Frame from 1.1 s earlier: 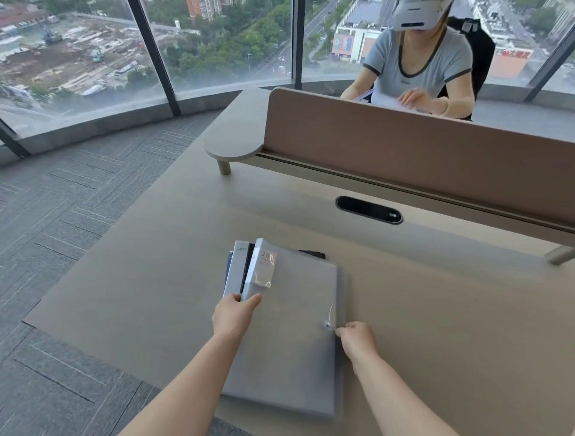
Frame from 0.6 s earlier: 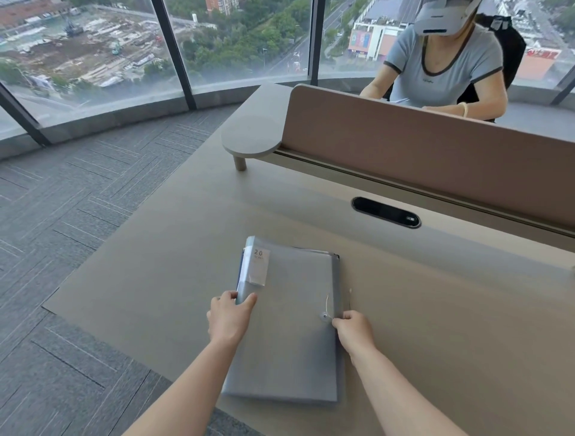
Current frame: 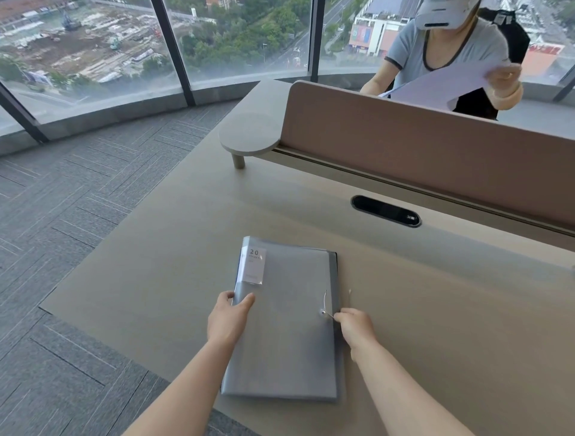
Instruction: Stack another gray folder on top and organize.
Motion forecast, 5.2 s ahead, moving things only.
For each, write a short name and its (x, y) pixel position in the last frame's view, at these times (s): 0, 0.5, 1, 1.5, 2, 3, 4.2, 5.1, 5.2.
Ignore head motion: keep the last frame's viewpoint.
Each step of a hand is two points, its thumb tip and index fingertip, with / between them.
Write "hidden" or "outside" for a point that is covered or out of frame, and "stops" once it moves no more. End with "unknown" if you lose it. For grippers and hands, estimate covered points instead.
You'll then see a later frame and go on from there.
stack of gray folders: (284, 320) (282, 320) (287, 320) (287, 321) (285, 322) (296, 318) (295, 322) (328, 298) (331, 296)
left hand: (251, 296)/(237, 296) (262, 290)/(252, 307) (254, 286)/(243, 314) (246, 285)/(234, 318) (245, 285)/(238, 308) (251, 286)/(253, 308) (258, 284)/(252, 308) (295, 269)/(291, 276) (299, 264)/(293, 271)
right hand: (336, 322)/(344, 322) (334, 323)/(339, 321) (339, 320)/(334, 320) (343, 322)/(338, 320) (340, 318)/(341, 317) (340, 307)/(335, 305) (338, 305)/(342, 303) (379, 289)/(374, 281) (382, 286)/(378, 279)

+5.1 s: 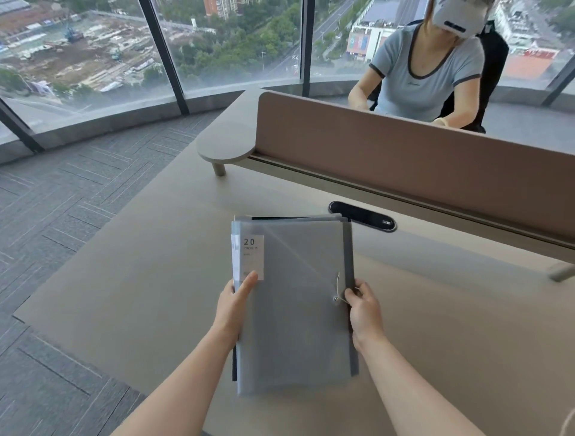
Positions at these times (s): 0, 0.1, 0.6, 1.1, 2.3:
stack of gray folders: (293, 303) (295, 301) (281, 301) (217, 272) (168, 229)
left hand: (258, 274)/(258, 282) (261, 270)/(259, 277) (243, 254)/(249, 269) (194, 223)/(199, 239) (158, 192)/(162, 210)
right hand: (346, 294)/(341, 286) (349, 291)/(343, 284) (336, 287)/(332, 287) (270, 270)/(266, 271) (213, 234)/(214, 234)

